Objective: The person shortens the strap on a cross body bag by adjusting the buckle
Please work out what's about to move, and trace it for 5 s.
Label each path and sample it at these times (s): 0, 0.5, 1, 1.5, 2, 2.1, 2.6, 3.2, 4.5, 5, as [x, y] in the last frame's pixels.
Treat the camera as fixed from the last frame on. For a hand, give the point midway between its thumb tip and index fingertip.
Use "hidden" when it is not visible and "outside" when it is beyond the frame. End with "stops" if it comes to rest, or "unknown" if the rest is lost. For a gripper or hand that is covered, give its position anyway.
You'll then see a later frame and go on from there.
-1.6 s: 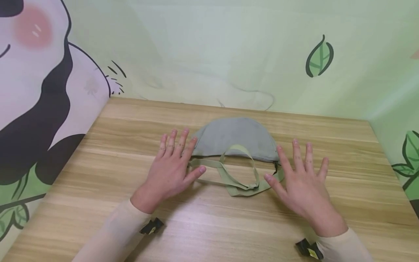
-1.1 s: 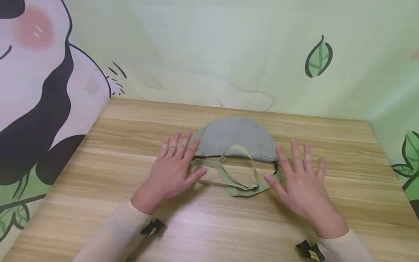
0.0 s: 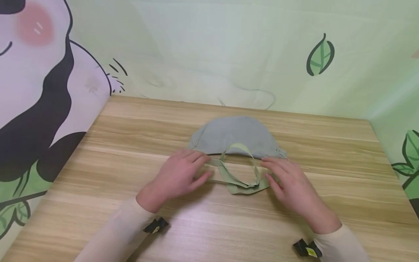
left hand: [209, 163] [221, 173] [226, 175] [230, 177] [229, 176] [228, 176] [223, 172] [221, 168] [224, 166] [229, 167]
right hand: [256, 166] [254, 168] [252, 168] [251, 167] [251, 167] [251, 167] [252, 167] [250, 164] [244, 165] [244, 165]

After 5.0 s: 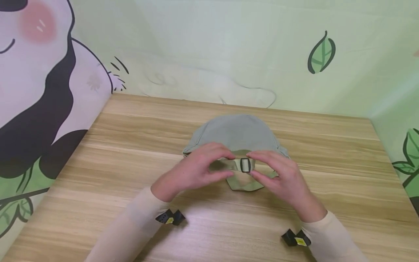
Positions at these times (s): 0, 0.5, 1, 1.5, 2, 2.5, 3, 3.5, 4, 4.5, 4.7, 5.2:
right hand: [244, 162] [242, 162] [238, 164] [245, 166] [243, 168] [242, 167] [240, 168] [236, 169] [241, 169] stops

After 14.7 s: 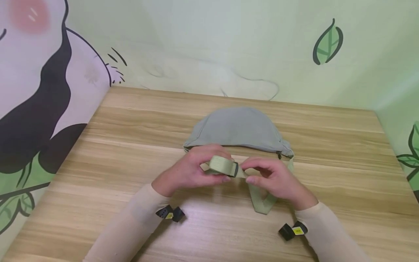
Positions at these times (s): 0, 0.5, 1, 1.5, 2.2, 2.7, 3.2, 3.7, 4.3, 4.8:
left hand: [226, 170] [226, 170] [227, 168] [226, 169] [225, 168] [230, 169] [232, 172] [227, 173] [219, 168] [207, 161]
right hand: [239, 171] [236, 172] [234, 170] [241, 165] [242, 169] [240, 170] [237, 171] [238, 173] [243, 173] [250, 170]

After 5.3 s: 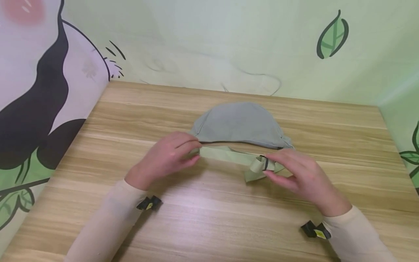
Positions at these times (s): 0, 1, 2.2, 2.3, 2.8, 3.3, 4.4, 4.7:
left hand: [199, 151] [186, 145] [239, 159] [239, 159] [232, 159] [223, 156] [238, 165] [237, 166]
right hand: [258, 163] [266, 159] [246, 162] [246, 162] [249, 162] [249, 164] [242, 166] [240, 167]

